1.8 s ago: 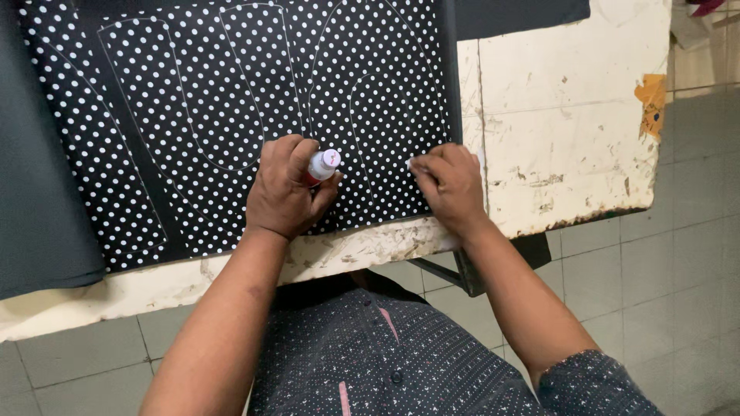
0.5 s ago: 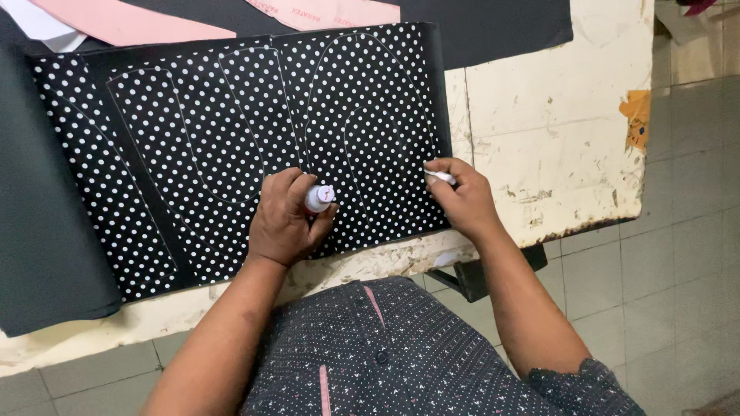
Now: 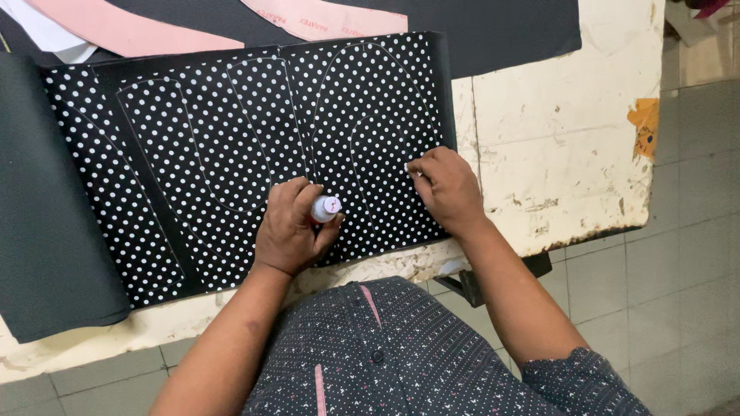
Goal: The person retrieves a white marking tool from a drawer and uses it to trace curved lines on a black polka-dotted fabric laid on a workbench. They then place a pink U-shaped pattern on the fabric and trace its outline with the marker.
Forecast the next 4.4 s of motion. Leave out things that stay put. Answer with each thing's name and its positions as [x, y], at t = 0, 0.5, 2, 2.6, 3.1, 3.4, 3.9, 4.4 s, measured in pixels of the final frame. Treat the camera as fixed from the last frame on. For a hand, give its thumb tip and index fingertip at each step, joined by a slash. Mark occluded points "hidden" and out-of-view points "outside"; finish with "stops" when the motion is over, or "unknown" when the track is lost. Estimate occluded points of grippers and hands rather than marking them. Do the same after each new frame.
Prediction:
small plastic bottle with red label: [323, 210] [322, 210] [331, 206] [314, 201] [222, 152] stops
small white twisted wad: [413, 169] [411, 153] [373, 207] [368, 204] [374, 123] [371, 121] [382, 112] [361, 129]
left hand: [347, 209]/[327, 172] [346, 210]/[326, 174] [327, 212]/[339, 188] [309, 201]/[315, 178] [257, 134]/[215, 109] [253, 137]/[213, 111] stops
right hand: [413, 174]/[413, 169] [407, 153]/[410, 152] [372, 213]/[365, 206] [367, 209]/[358, 202] [373, 121]/[368, 115] [372, 118]/[364, 113] [384, 113]/[377, 108] [365, 128]/[365, 124]

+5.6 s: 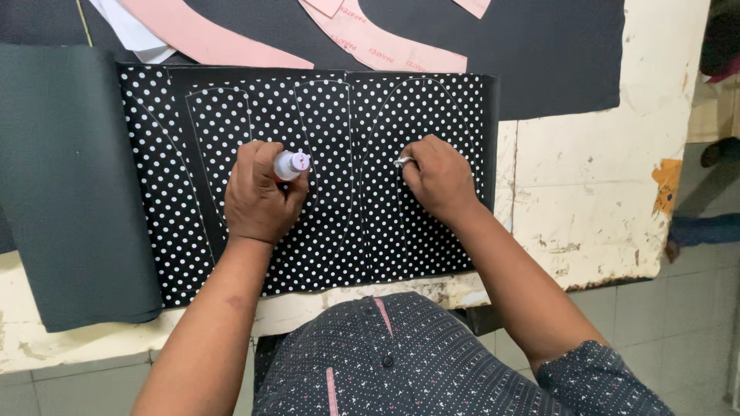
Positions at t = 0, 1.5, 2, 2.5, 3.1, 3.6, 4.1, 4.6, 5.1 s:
small white twisted wad: [405, 161] [403, 183] [420, 176] [403, 196] [401, 189] [415, 191] [399, 187] [401, 167] [415, 174]
right hand: [405, 160]/[406, 158] [405, 184]/[405, 180] [420, 177]/[421, 177] [404, 194]/[404, 190] [403, 190]/[405, 186] [416, 191]/[415, 186] [400, 181]/[399, 177] [399, 162]/[401, 161] [411, 173]/[414, 174]

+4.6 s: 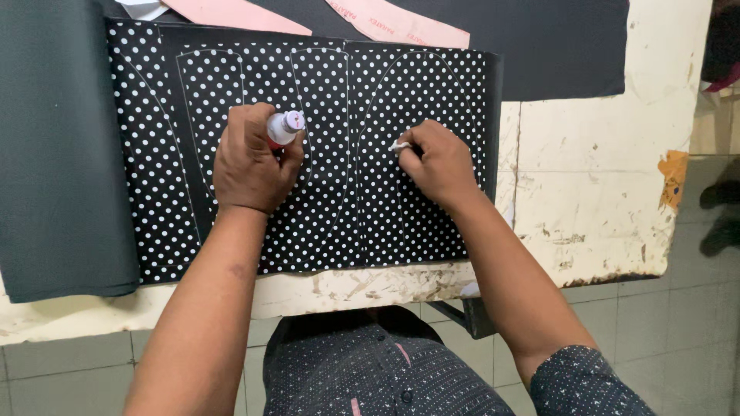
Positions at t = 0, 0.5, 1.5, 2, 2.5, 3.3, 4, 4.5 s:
small white twisted wad: [399, 146] [414, 153] [415, 188] [405, 185] [415, 195] [409, 200] [402, 176] [406, 183]
right hand: [397, 140]/[399, 139] [410, 152]/[412, 154] [413, 189]/[416, 187] [403, 186]/[404, 183] [412, 195]/[415, 193] [410, 199]/[412, 196] [398, 183]/[397, 176] [408, 190]/[406, 185]

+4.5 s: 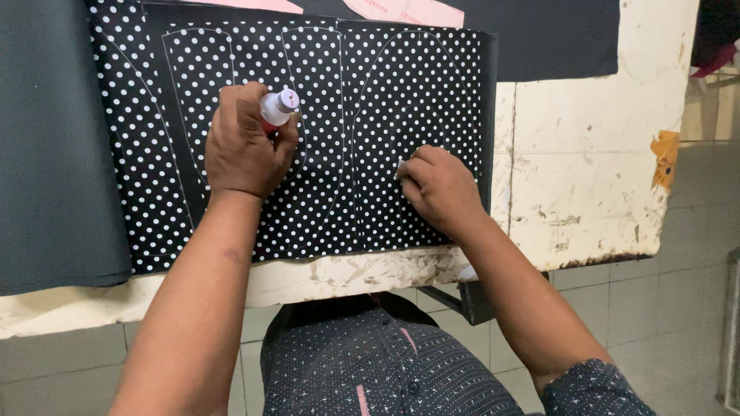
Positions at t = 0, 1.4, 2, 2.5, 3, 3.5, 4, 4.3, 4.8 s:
small plastic bottle with red label: [275, 110] [275, 110] [275, 110] [275, 110] [274, 111] [274, 112] [275, 114] [332, 192] [360, 228]
small white twisted wad: [401, 166] [418, 182] [401, 213] [408, 197] [400, 191] [444, 202] [427, 231] [422, 241] [405, 238]
left hand: [299, 105]/[270, 76] [296, 108]/[268, 81] [297, 108]/[267, 79] [298, 108]/[268, 79] [299, 106]/[269, 75] [302, 107]/[270, 72] [306, 115]/[286, 76] [334, 204]/[342, 168] [354, 239]/[370, 208]
right hand: [403, 173]/[401, 168] [419, 186]/[420, 181] [404, 212]/[406, 209] [409, 198]/[411, 190] [396, 193]/[398, 191] [439, 194]/[438, 194] [430, 228]/[423, 220] [417, 240]/[414, 225] [407, 244]/[403, 229]

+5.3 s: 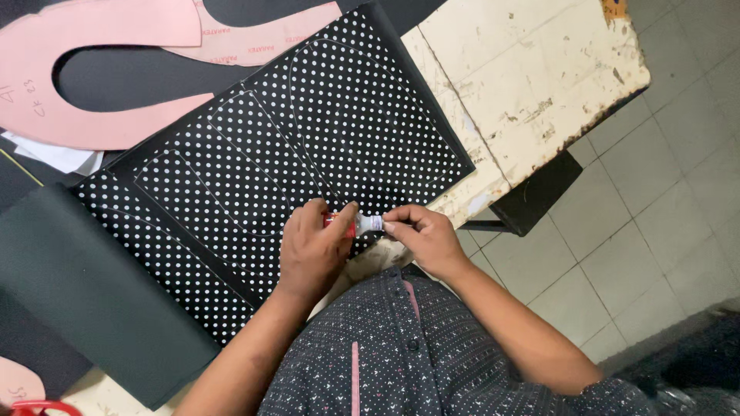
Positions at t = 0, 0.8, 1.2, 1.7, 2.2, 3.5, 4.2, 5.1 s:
small plastic bottle with red label: [350, 224] [327, 236] stops
small white twisted wad: [388, 224] [394, 192] [397, 189] [393, 193] [407, 195] [407, 191] [396, 192] [390, 178]
left hand: [348, 231]/[354, 204] [341, 240]/[329, 210] [340, 242]/[330, 212] [342, 244]/[332, 215] stops
right hand: [390, 226]/[384, 220] [390, 192]/[392, 188] [393, 188]/[393, 184] [389, 192]/[391, 188] [403, 196]/[406, 191] [405, 193]/[408, 187] [391, 192]/[396, 181] [392, 176]/[395, 172]

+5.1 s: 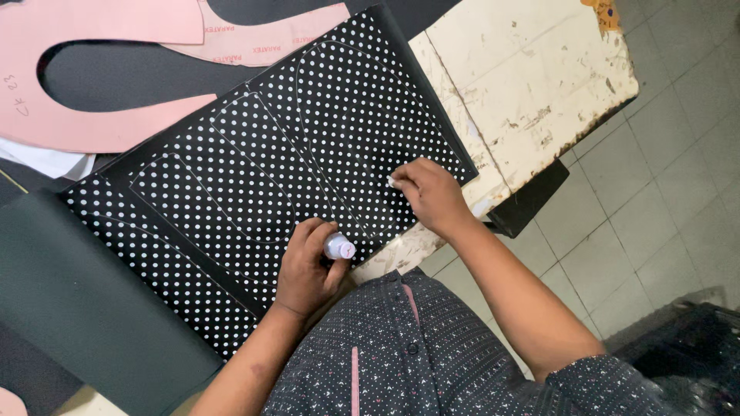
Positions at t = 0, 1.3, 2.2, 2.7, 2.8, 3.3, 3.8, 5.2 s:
small plastic bottle with red label: [334, 246] [336, 247] [336, 246] [335, 246] [336, 246] [337, 247] [338, 246] [322, 226]
small white twisted wad: [394, 183] [382, 164] [368, 172] [372, 159] [368, 163] [365, 154] [353, 153] [474, 154]
left hand: [344, 253]/[334, 224] [343, 253]/[334, 225] [343, 253]/[334, 225] [343, 253]/[333, 225] [343, 254]/[334, 225] [343, 254]/[332, 224] [342, 255]/[332, 224] [340, 229]/[317, 206]
right hand: [396, 181]/[399, 177] [379, 163]/[382, 161] [368, 171]/[370, 166] [366, 157]/[369, 154] [361, 161]/[365, 158] [360, 155]/[363, 154] [349, 150]/[353, 149] [460, 153]/[460, 135]

